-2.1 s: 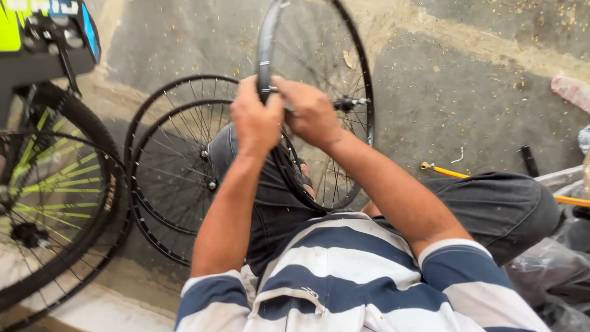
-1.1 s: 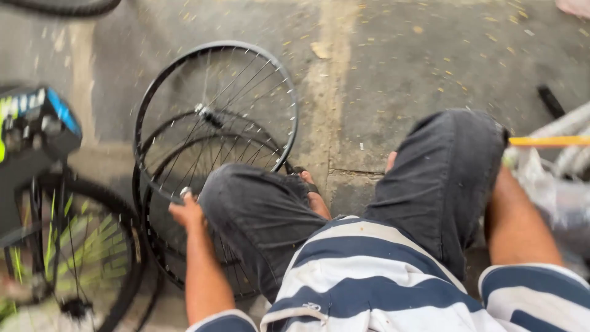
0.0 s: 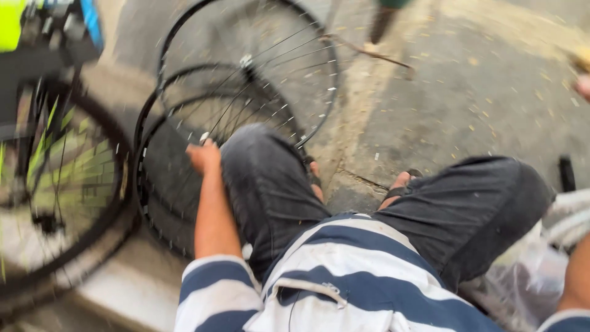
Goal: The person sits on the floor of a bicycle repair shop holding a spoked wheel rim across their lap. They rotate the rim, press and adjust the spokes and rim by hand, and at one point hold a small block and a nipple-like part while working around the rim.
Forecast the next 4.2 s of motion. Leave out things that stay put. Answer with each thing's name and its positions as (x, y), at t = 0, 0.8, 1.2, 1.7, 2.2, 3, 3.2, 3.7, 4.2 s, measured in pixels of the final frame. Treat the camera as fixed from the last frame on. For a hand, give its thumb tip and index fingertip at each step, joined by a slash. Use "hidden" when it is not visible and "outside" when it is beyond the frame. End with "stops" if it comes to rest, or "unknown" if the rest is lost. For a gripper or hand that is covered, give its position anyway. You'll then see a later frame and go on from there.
black spoked wheel rim: (248, 72) (251, 60) stops
yellow air hose with brass nozzle: (581, 60) outside outside outside outside outside outside outside outside
left hand: (210, 133)/(188, 141) (371, 44)/(351, 9) (426, 9)/outside outside (437, 2)/outside outside outside (413, 6)/outside (394, 12)/(377, 14)
right hand: (538, 83)/(541, 84) (479, 26)/(492, 30) (473, 23)/(491, 19) (481, 13)/(497, 9) (482, 11)/(495, 5) (473, 12)/(488, 8) (470, 7)/(480, 4) outside (564, 79)/outside

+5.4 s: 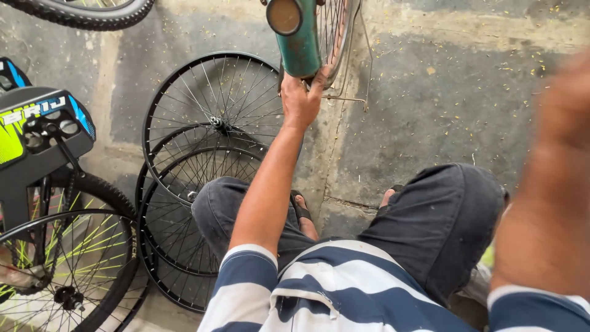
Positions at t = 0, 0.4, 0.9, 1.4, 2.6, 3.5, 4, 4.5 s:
yellow air hose with brass nozzle: hidden (467, 62) (425, 59) (420, 61) (420, 62) (419, 60) (424, 63) (435, 54)
left hand: (328, 69)/(311, 61) (284, 63)/(289, 43) (296, 51)/(300, 39) (293, 55)/(297, 44) (283, 56)/(288, 43) (310, 74)/(292, 70) (296, 52)/(302, 33) (289, 62)/(295, 49)

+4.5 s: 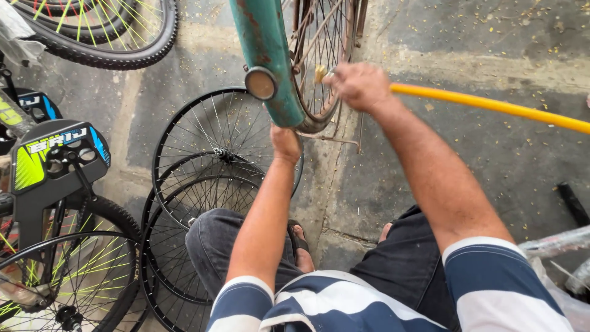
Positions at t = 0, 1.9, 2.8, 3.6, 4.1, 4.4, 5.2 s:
black spoked wheel rim: (227, 159) (227, 159) (204, 165) (212, 193) (237, 234) (251, 244) (366, 228)
yellow air hose with brass nozzle: (429, 93) (417, 205) stops
small silver spoke key: (192, 221) (192, 221) (162, 225) (173, 257) (213, 328) outside (329, 331)
left hand: (282, 101)/(289, 88) (170, 260)/(155, 257) (164, 219)/(146, 219) (179, 252)/(142, 250) (225, 320)/(182, 315) outside outside

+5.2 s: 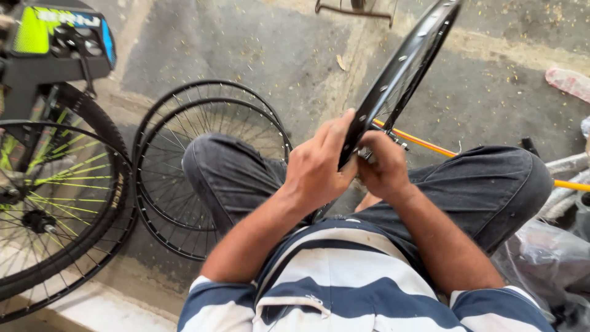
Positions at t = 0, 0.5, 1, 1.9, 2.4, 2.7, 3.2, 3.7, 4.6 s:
black spoked wheel rim: (392, 97) (416, 101) (411, 104) (417, 106) (418, 110) (417, 110) (408, 110) (415, 103) (402, 97)
small silver spoke key: (366, 153) hidden hidden (406, 141) (403, 139) (409, 139) hidden hidden (403, 121)
left hand: (353, 159)/(347, 112) (367, 173)/(365, 117) (363, 175)/(344, 111) (374, 177)/(350, 109) (378, 181)/(352, 113) (379, 178)/(354, 113) (405, 127)/(412, 58) (378, 160)/(381, 100) (382, 157)/(367, 84)
right hand: (359, 157)/(358, 142) (371, 141)/(364, 120) (385, 142)/(367, 124) (379, 130)/(393, 128) (395, 133)/(381, 115) (370, 129)/(393, 118) (405, 130)/(406, 132) (415, 118)/(402, 112) (390, 121)/(396, 104)

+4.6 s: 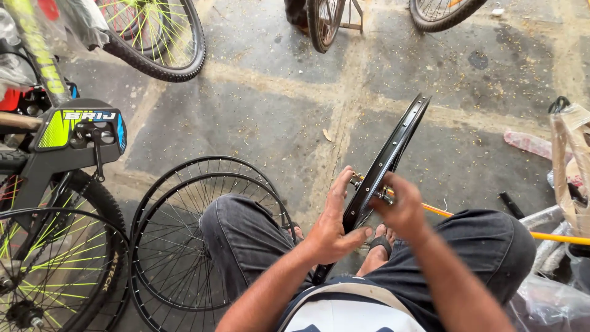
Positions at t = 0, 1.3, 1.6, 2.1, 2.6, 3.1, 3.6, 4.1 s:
black spoked wheel rim: (381, 173) (393, 179) (387, 178) (382, 179) (385, 177) (383, 180) (392, 181) (383, 177)
small silver spoke key: (384, 196) hidden (392, 211) (389, 213) (387, 214) (392, 207) (376, 198) (387, 207)
left hand: (369, 233)/(347, 171) (379, 251)/(352, 187) (377, 248)/(348, 185) (372, 245)/(341, 184) (375, 247)/(344, 184) (377, 245)/(347, 184) (379, 246)/(349, 186) (373, 243)/(342, 183)
right hand: (373, 198)/(375, 183) (389, 219)/(375, 197) (371, 205)/(374, 191) (372, 214)/(359, 196) (366, 203)/(382, 203) (375, 205)/(377, 190) (363, 195)/(368, 182) (368, 202)/(374, 190)

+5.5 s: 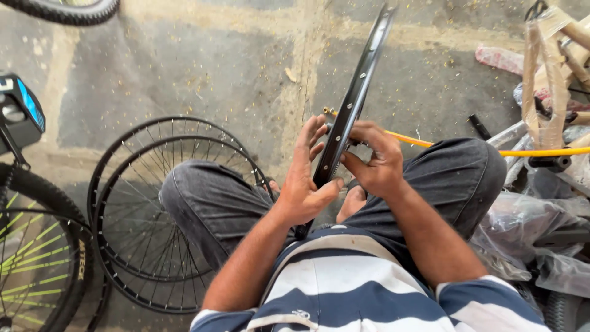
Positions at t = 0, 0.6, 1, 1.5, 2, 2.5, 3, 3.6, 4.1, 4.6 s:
black spoked wheel rim: (350, 111) (352, 111) (353, 110) (356, 109) (352, 109) (353, 120) (358, 122) (361, 107) (353, 116) (352, 116)
small silver spoke key: hidden hidden (354, 142) hidden hidden hidden (366, 149) (363, 150) (360, 141) hidden
right hand: (339, 153)/(345, 135) (344, 144)/(330, 127) (339, 143)/(341, 132) (340, 141)/(355, 136) (343, 152)/(334, 130) (351, 142)/(340, 130) (343, 146)/(352, 139) (338, 143)/(359, 141) (343, 149)/(341, 125) (347, 137)/(334, 127)

